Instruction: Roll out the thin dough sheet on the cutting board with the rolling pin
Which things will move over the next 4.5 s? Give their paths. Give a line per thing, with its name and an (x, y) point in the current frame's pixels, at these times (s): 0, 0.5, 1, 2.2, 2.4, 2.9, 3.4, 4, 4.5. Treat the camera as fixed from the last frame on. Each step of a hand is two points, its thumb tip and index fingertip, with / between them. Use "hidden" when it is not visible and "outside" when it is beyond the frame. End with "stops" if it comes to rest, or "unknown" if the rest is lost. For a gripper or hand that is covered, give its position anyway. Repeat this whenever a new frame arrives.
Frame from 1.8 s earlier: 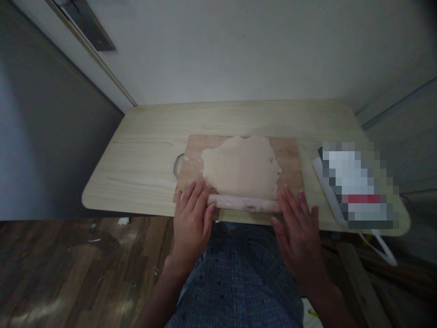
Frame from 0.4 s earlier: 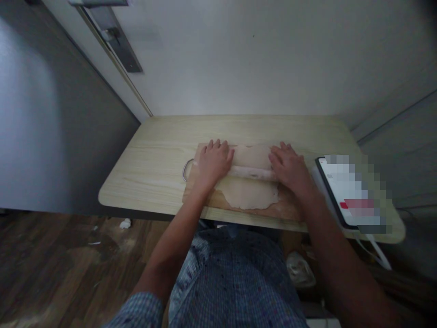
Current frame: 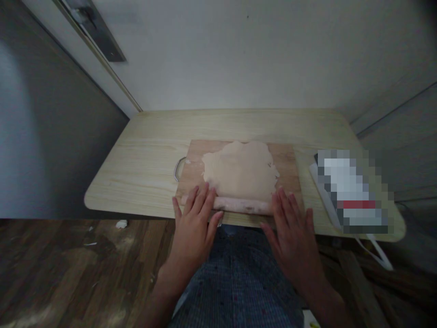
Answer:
wooden rolling pin: (240, 205) (241, 173) (241, 179) (235, 161) (233, 163) (233, 168) (234, 167) (236, 158) (234, 169)
left hand: (217, 212)/(217, 189) (231, 153)/(227, 148) (231, 169)/(225, 150) (230, 157)/(225, 151) (231, 162)/(226, 153) (230, 171)/(225, 160) (227, 175)/(219, 159) unknown
right hand: (262, 223)/(273, 193) (263, 160)/(262, 153) (257, 176)/(260, 155) (238, 130)/(240, 121) (243, 140)/(245, 131) (245, 143)/(245, 133) (239, 132)/(243, 125) (243, 136)/(246, 131) (238, 156)/(239, 148)

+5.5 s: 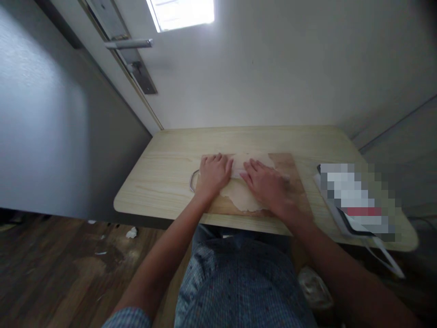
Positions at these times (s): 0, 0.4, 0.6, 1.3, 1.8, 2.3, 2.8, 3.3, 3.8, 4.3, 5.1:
wooden rolling pin: (242, 175) (244, 182) (269, 170) (299, 170) (301, 169) (299, 169) (299, 169) (299, 170) stops
thin dough sheet: (246, 183) (246, 183) (246, 183) (246, 183) (246, 183) (248, 180) (249, 181) (249, 181) (243, 173) (252, 188) (245, 187)
left hand: (232, 161)/(229, 161) (188, 164)/(194, 163) (202, 166)/(205, 166) (216, 161)/(217, 163) (215, 161)/(216, 159) (217, 162)/(213, 170) (217, 161)/(214, 170) (222, 166)/(219, 159) (230, 141)/(222, 119) (271, 163)/(270, 150) (262, 194)/(257, 174)
right hand: (243, 175)/(244, 166) (255, 186)/(254, 183) (270, 175)/(270, 179) (303, 168)/(293, 179) (306, 168)/(294, 180) (303, 170)/(296, 178) (302, 169)/(296, 178) (301, 170)/(297, 179) (300, 171)/(296, 178) (300, 170)/(295, 177) (297, 172)/(293, 178)

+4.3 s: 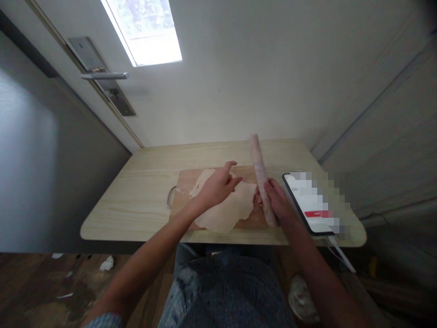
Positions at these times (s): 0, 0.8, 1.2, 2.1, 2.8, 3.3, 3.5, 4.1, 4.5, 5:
wooden rolling pin: (263, 180) (261, 181) (245, 185) (218, 192) (219, 194) (222, 186) (222, 185) (219, 192) (218, 204) (218, 184)
left hand: (239, 176)/(239, 164) (237, 206)/(232, 187) (235, 237)/(228, 209) (211, 181)/(206, 172) (205, 183)/(204, 181) (208, 169)/(204, 163) (208, 169)/(204, 162) (209, 175)/(205, 168) (208, 196)/(205, 187) (204, 159)/(203, 162)
right hand: (263, 181)/(262, 187) (261, 183)/(261, 188) (243, 191)/(244, 188) (223, 183)/(224, 173) (229, 188)/(230, 179) (233, 168)/(235, 160) (233, 168)/(236, 161) (230, 177)/(233, 168) (234, 199)/(235, 189) (227, 164)/(229, 156)

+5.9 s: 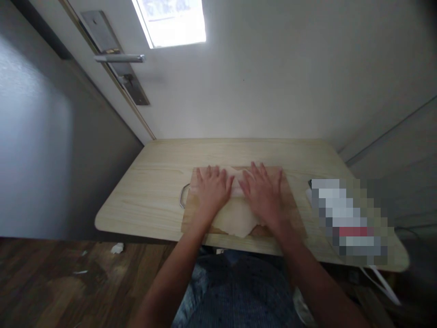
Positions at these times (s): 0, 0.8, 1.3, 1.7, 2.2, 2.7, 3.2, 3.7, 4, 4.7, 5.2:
wooden rolling pin: (236, 193) (236, 201) (237, 213) (234, 191) (236, 218) (234, 186) (236, 215) (233, 196) (234, 216) (234, 220) (236, 187)
left hand: (231, 178)/(225, 172) (238, 202)/(227, 180) (235, 223)/(234, 205) (232, 181)/(227, 173) (238, 238)/(235, 215) (229, 172)/(224, 171) (233, 232)/(229, 209) (231, 195)/(228, 186) (229, 238)/(225, 213) (223, 242)/(224, 218) (226, 178)/(222, 178)
right hand: (242, 183)/(243, 173) (240, 202)/(242, 186) (246, 233)/(243, 210) (235, 181)/(235, 173) (252, 234)/(247, 215) (236, 173)/(237, 167) (245, 233)/(240, 212) (240, 201)/(239, 189) (241, 234)/(240, 213) (245, 246)/(242, 224) (243, 181)/(242, 177)

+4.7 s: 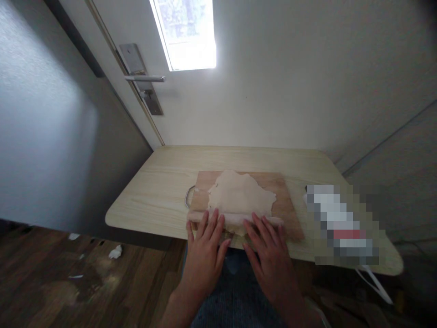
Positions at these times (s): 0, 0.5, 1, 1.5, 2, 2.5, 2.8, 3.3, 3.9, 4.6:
wooden rolling pin: (236, 219) (238, 189) (235, 212) (236, 202) (235, 190) (233, 208) (233, 194) (235, 207) (237, 201) (236, 195)
left hand: (225, 239)/(226, 217) (229, 180)/(226, 181) (224, 223)/(221, 203) (235, 202)/(233, 191) (236, 183)/(233, 180) (221, 212)/(219, 199) (222, 184)/(219, 182) (221, 210)/(216, 195) (225, 200)/(221, 189) (222, 187)/(219, 181)
right hand: (246, 243)/(243, 223) (244, 184)/(244, 181) (244, 227)/(246, 206) (241, 205)/(241, 195) (240, 184)/(238, 182) (249, 219)/(248, 204) (244, 188)/(245, 182) (250, 224)/(251, 205) (252, 203)/(252, 193) (249, 191)/(248, 185)

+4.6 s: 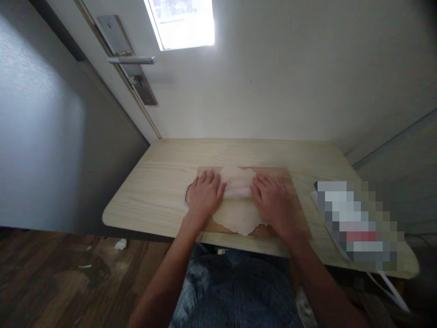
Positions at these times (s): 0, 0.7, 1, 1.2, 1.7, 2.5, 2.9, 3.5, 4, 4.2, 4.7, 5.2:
wooden rolling pin: (238, 192) (238, 184) (240, 212) (240, 206) (239, 196) (239, 198) (239, 207) (248, 214) (249, 196) (251, 190) (253, 200) (250, 188)
left hand: (223, 184)/(219, 177) (224, 166)/(221, 167) (222, 222)/(221, 204) (222, 209)/(221, 193) (223, 193)/(220, 182) (223, 196)/(220, 186) (220, 214)/(218, 194) (236, 220)/(232, 199) (244, 193)/(239, 178) (244, 185)/(238, 180) (247, 199)/(243, 181) (246, 199)/(242, 182)
right hand: (252, 188)/(251, 181) (251, 173)/(250, 169) (259, 232)/(261, 209) (256, 217)/(257, 198) (252, 200)/(255, 186) (252, 206)/(254, 191) (258, 215)/(256, 202) (268, 228)/(270, 211) (267, 193)/(264, 184) (267, 177)/(263, 174) (279, 204)/(272, 192) (271, 171)/(268, 163)

